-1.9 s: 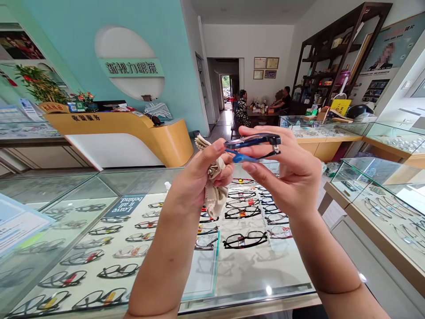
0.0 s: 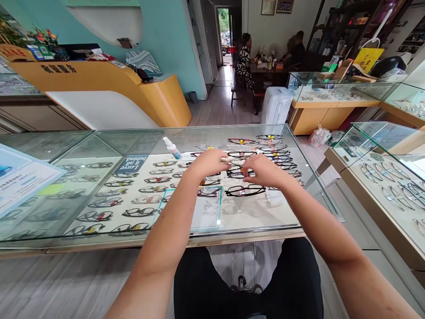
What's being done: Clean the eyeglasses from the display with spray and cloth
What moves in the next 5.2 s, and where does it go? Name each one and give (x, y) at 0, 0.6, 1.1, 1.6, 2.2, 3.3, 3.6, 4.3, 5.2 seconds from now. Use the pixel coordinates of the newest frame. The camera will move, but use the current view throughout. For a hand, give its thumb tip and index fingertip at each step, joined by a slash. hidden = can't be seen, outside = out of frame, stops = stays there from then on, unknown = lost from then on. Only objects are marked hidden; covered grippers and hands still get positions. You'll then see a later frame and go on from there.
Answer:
beige cleaning cloth: (224, 160) (223, 163) (224, 164) (224, 162) (222, 154) (235, 157) (240, 161) (242, 157) (220, 159)
black round-rimmed eyeglasses: (236, 170) (236, 170) (235, 169) (235, 167) (241, 143) (249, 144) (255, 145) stops
left hand: (229, 166)/(225, 166) (227, 174)/(222, 172) (225, 172)/(221, 172) (227, 170)/(221, 171) (236, 147)/(225, 154) (243, 151)/(242, 148) (245, 155)/(249, 151) (243, 154)/(249, 153) (224, 129)/(220, 133)
right hand: (245, 179)/(247, 178) (242, 181)/(245, 183) (244, 168)/(245, 168) (244, 167)/(244, 168) (249, 148)/(248, 148) (251, 140)/(248, 146) (254, 141)/(254, 145) (255, 142)/(257, 146) (255, 148)/(258, 149)

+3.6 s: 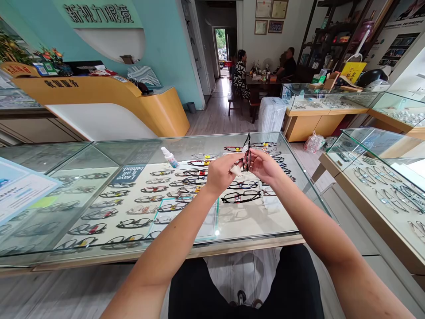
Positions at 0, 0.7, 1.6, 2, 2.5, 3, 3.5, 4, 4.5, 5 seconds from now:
beige cleaning cloth: (236, 168) (237, 165) (215, 167) (213, 163) (215, 164) (215, 163) (215, 164) (197, 158) (196, 171) (196, 173)
black round-rimmed eyeglasses: (247, 153) (247, 154) (248, 156) (247, 157) (248, 155) (249, 151) (266, 139) (270, 136) stops
left hand: (240, 162)/(244, 158) (238, 161)/(244, 160) (219, 139)/(216, 142) (214, 137)/(214, 139) (227, 144)/(216, 138) (232, 148)/(218, 142) (226, 144)/(218, 144) (202, 146)/(197, 144) (197, 148)/(192, 148) (193, 154)/(178, 149)
right hand: (248, 149)/(248, 153) (249, 150)/(251, 154) (249, 156)/(252, 157) (248, 156)/(251, 159) (249, 152)/(252, 157) (250, 150)/(253, 155) (265, 137)/(267, 139) (269, 134)/(272, 136) (269, 135)/(271, 137) (272, 136)/(272, 138)

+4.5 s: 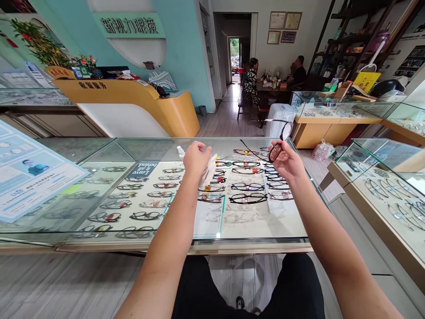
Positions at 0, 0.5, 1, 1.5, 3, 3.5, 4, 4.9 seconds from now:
black round-rimmed eyeglasses: (280, 142) (282, 141) (284, 143) (281, 145) (259, 154) (263, 150) stops
small white spray bottle: (181, 153) (181, 153) (174, 144) (217, 141) (241, 158) (210, 145) (184, 150) (183, 153)
left hand: (210, 149)/(205, 148) (205, 154)/(191, 149) (195, 148)/(180, 139) (225, 141)/(224, 145) (243, 156)/(240, 167) (215, 142)/(214, 145) (197, 148)/(190, 144) (195, 154)/(188, 149)
right hand: (279, 140)/(281, 143) (282, 141)/(281, 143) (286, 142)/(284, 145) (286, 144)/(283, 146) (260, 156)/(262, 159) (266, 152)/(267, 155) stops

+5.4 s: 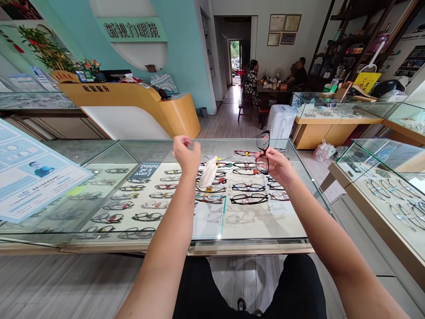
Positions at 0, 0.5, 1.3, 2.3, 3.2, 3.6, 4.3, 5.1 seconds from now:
beige cleaning cloth: (209, 172) (208, 169) (232, 163) (241, 168) (248, 171) (253, 171) (251, 171) (239, 167)
left hand: (195, 146)/(190, 141) (211, 160)/(208, 161) (236, 149)/(239, 153) (247, 154)/(241, 154) (247, 159)/(243, 158) (249, 164)/(241, 161) (247, 162)/(238, 162) (236, 149)/(229, 148)
right hand: (265, 154)/(267, 156) (266, 154)/(268, 156) (264, 155)/(266, 158) (261, 159)/(263, 161) (262, 163)/(263, 164) (269, 157)/(269, 158) (265, 160)/(266, 160) (267, 156)/(267, 159)

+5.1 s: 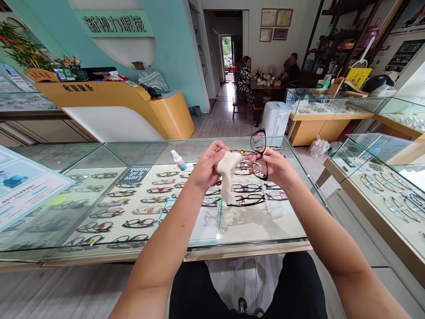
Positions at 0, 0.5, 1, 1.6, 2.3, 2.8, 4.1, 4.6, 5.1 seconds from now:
beige cleaning cloth: (228, 173) (233, 172) (248, 172) (253, 166) (244, 166) (246, 167) (251, 175) stops
black round-rimmed eyeglasses: (259, 154) (256, 156) (266, 149) (277, 143) (272, 144) (262, 152) (253, 155) stops
left hand: (228, 150)/(221, 149) (230, 148)/(225, 151) (237, 151)/(241, 159) (245, 169)/(246, 170) (240, 160)/(234, 163) (251, 173)/(239, 171) (259, 170)/(246, 164) (259, 170)/(258, 163) (257, 168)/(258, 164)
right hand: (261, 156)/(262, 158) (260, 158)/(259, 159) (269, 147)/(267, 152) (280, 140)/(277, 143) (272, 144)/(272, 149) (259, 152)/(262, 157) (253, 159)/(256, 163) (253, 159)/(253, 160) (254, 158)/(256, 163)

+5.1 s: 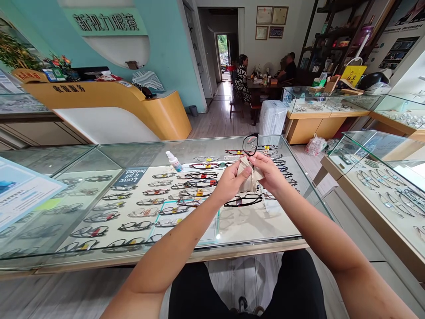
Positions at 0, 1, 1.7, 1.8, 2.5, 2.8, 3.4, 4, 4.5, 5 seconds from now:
beige cleaning cloth: (248, 175) (248, 173) (243, 173) (243, 173) (236, 163) (238, 165) (237, 167) (236, 171) (238, 167) (235, 171)
black round-rimmed eyeglasses: (250, 153) (253, 154) (249, 154) (249, 154) (246, 162) (248, 164) (247, 166) (248, 177) (248, 172) (247, 184)
left hand: (253, 168)/(254, 163) (250, 166)/(254, 167) (245, 161)/(247, 163) (243, 160)/(247, 164) (231, 153)/(238, 162) (238, 157)/(239, 161) (240, 161)/(239, 161) (237, 156)/(235, 167) (248, 169)/(241, 161) (238, 155)/(234, 168)
right hand: (249, 158)/(252, 162) (251, 156)/(251, 161) (247, 160)/(247, 163) (248, 160)/(247, 162) (245, 165)/(249, 170) (245, 166)/(248, 171) (246, 166)/(246, 170) (239, 175)/(241, 180) (246, 169)/(244, 174) (239, 177)/(238, 182)

